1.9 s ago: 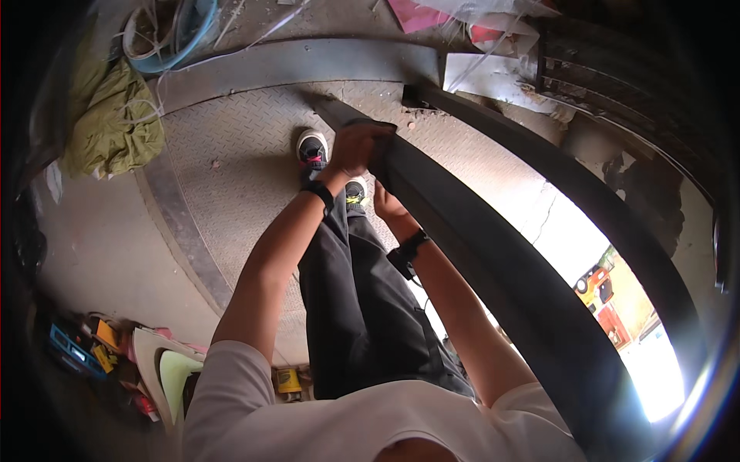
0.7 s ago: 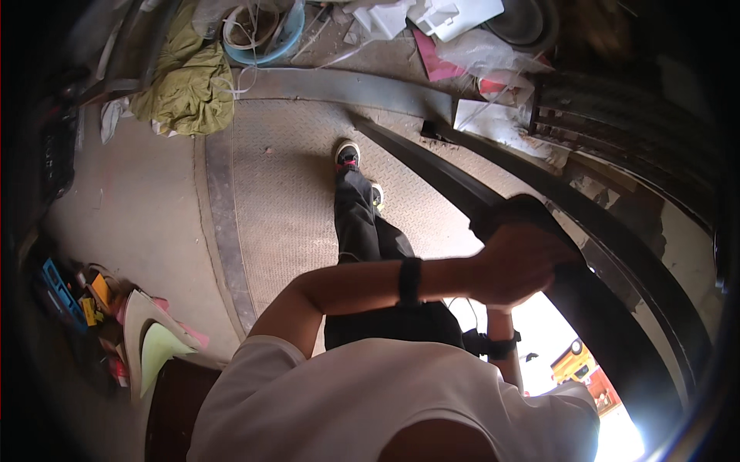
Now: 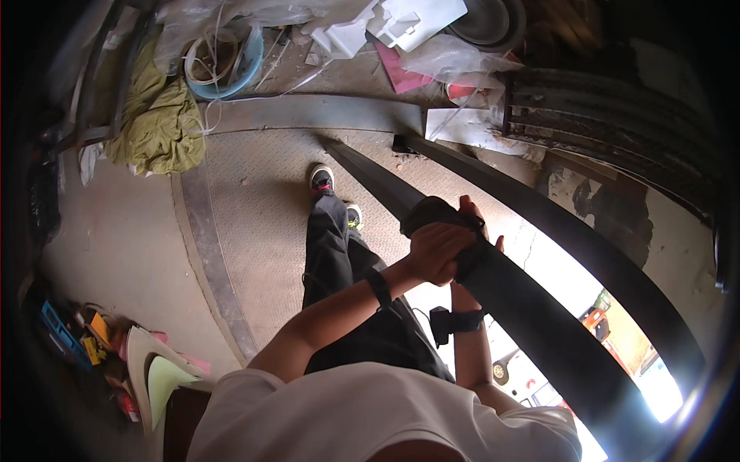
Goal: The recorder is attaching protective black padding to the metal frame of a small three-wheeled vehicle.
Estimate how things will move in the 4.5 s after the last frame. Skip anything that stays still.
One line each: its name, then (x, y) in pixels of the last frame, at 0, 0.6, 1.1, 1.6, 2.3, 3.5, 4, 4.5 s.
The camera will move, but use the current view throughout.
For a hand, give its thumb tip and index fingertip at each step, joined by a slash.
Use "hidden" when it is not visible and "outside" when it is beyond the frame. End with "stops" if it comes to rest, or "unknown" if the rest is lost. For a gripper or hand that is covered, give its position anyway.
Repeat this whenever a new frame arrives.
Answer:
dark gray cloth: (439, 215) (368, 169) (412, 243) (491, 358) (614, 394) (664, 337) (608, 266) (671, 341)
left hand: (464, 262)/(472, 237) (366, 170)/(371, 164) (373, 252)/(369, 248) (463, 351)/(457, 348) (607, 396)/(618, 384) (657, 366)/(666, 339) (607, 290)/(597, 265) (665, 357)/(664, 323)
right hand: (480, 241)/(466, 212) (402, 179)/(392, 167) (446, 242)/(439, 245) (534, 358)/(531, 350) (626, 396)/(632, 389) (660, 359)/(684, 331) (599, 285)/(617, 257) (660, 368)/(683, 331)

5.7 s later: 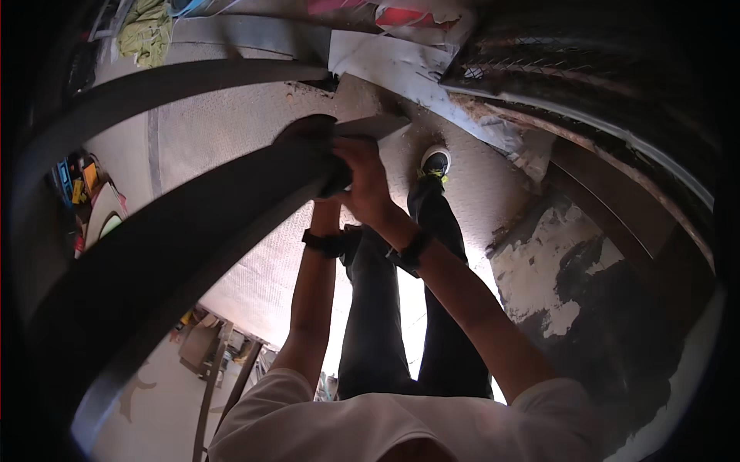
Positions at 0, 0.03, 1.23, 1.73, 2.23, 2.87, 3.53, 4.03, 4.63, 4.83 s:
dark gray cloth: (321, 148) (310, 148) (388, 118) (238, 162) (345, 138) (85, 318) hidden hidden hidden hidden
left hand: (281, 183)/(297, 141) (274, 190)/(292, 145) (364, 123)/(373, 111) (266, 213)/(294, 182) (324, 161)/(345, 145) (86, 308)/(71, 236) unknown
right hand: (322, 193)/(335, 148) (309, 200)/(318, 152) (382, 141)/(391, 118) (252, 223)/(231, 201) (356, 159)/(365, 136) (130, 393)/(60, 341) unknown

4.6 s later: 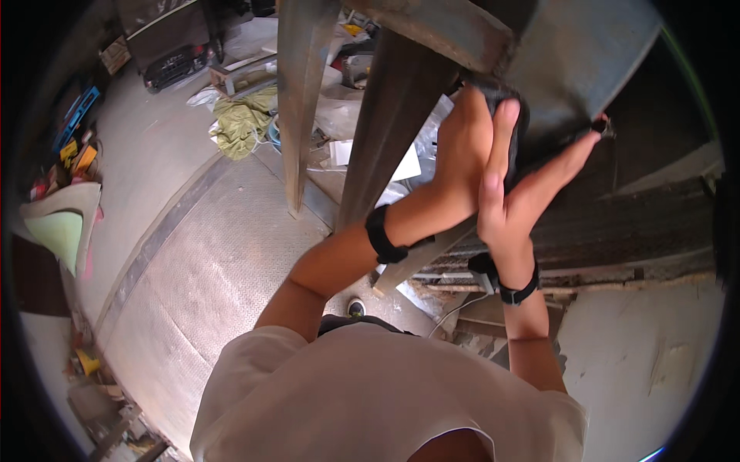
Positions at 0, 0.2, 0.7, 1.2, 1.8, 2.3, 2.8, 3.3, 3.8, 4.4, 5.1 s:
dark gray cloth: (532, 144) (473, 205) (403, 269) (376, 256) (338, 209) (377, 126) (408, 93) (387, 142) (421, 93) (390, 168) (393, 163)
left hand: (513, 108)/(493, 102) (459, 178)/(454, 166) (388, 269)/(390, 265) (370, 252)/(375, 218) (313, 206)/(310, 200) (343, 110)/(336, 81) (418, 58)/(416, 42) (369, 138)/(370, 113) (401, 70)/(399, 47) (370, 177)/(369, 156) (382, 159)/(368, 133)
right hand: (477, 176)/(590, 133) (450, 210)/(517, 182) (413, 277)/(428, 270) (387, 262)/(393, 241) (361, 225)/(376, 220) (400, 162)/(451, 152) (456, 76)/(482, 65) (411, 161)/(436, 156) (452, 109)/(482, 103) (400, 191)/(401, 201) (415, 185)/(414, 187)

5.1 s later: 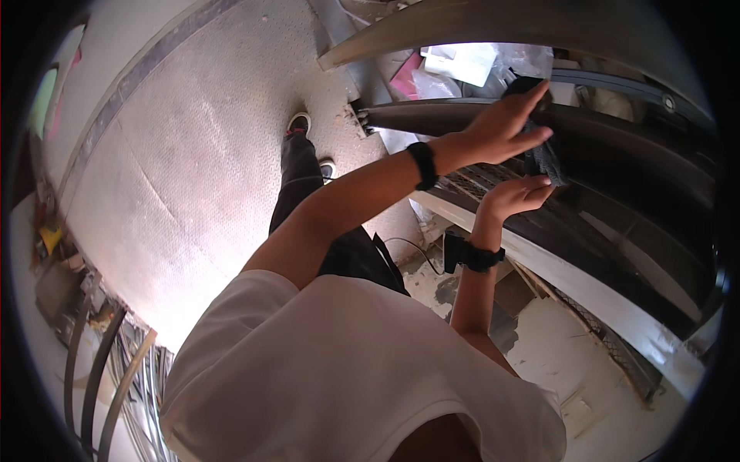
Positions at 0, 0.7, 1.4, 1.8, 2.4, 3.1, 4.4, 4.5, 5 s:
dark gray cloth: (541, 139) (465, 130) (407, 125) (382, 127) (361, 126) (252, 146) outside outside (278, 12)
left hand: (543, 136)/(543, 89) (453, 119)/(460, 96) (399, 118)/(404, 101) (376, 115)/(381, 103) (352, 129)/(348, 104) (221, 147)/(201, 124) outside outside (90, 48)/(91, 44)
right hand: (543, 175)/(535, 167) (443, 152)/(450, 157) (404, 147)/(405, 148) (384, 145)/(387, 142) (385, 136)/(384, 133) (297, 155)/(279, 137) outside outside (268, 15)/(286, 18)

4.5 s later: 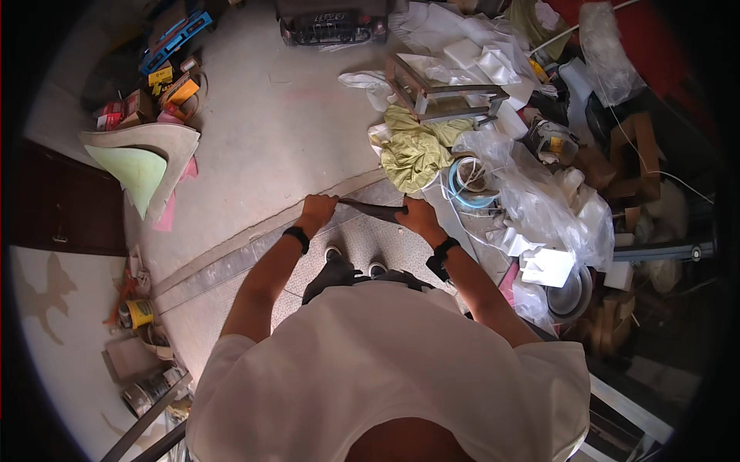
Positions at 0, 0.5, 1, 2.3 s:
dark gray cloth: (372, 210) (444, 277) hidden hidden
left hand: (332, 208)/(330, 201) (266, 250)/(266, 246) (169, 347)/(166, 326) (271, 230)/(279, 209)
right hand: (398, 215)/(406, 209) (438, 281)/(449, 282) (459, 305)/(470, 308) (470, 331)/(477, 337)

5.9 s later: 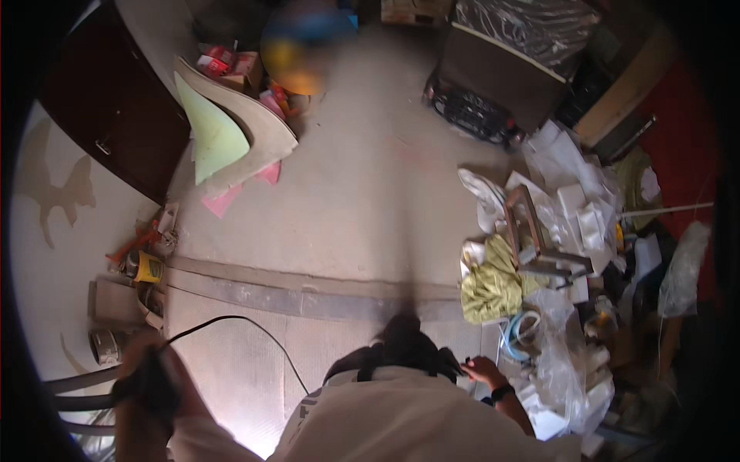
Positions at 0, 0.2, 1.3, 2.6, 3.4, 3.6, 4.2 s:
dark gray cloth: (452, 363) (456, 340) (354, 96) outside outside outside outside
left hand: (181, 278)/(167, 249) (308, 224)/(296, 191) (342, 108)/(339, 106) outside outside outside outside
right hand: (460, 368)/(470, 374) (464, 336)/(472, 336) (367, 91)/(369, 89) outside outside outside outside

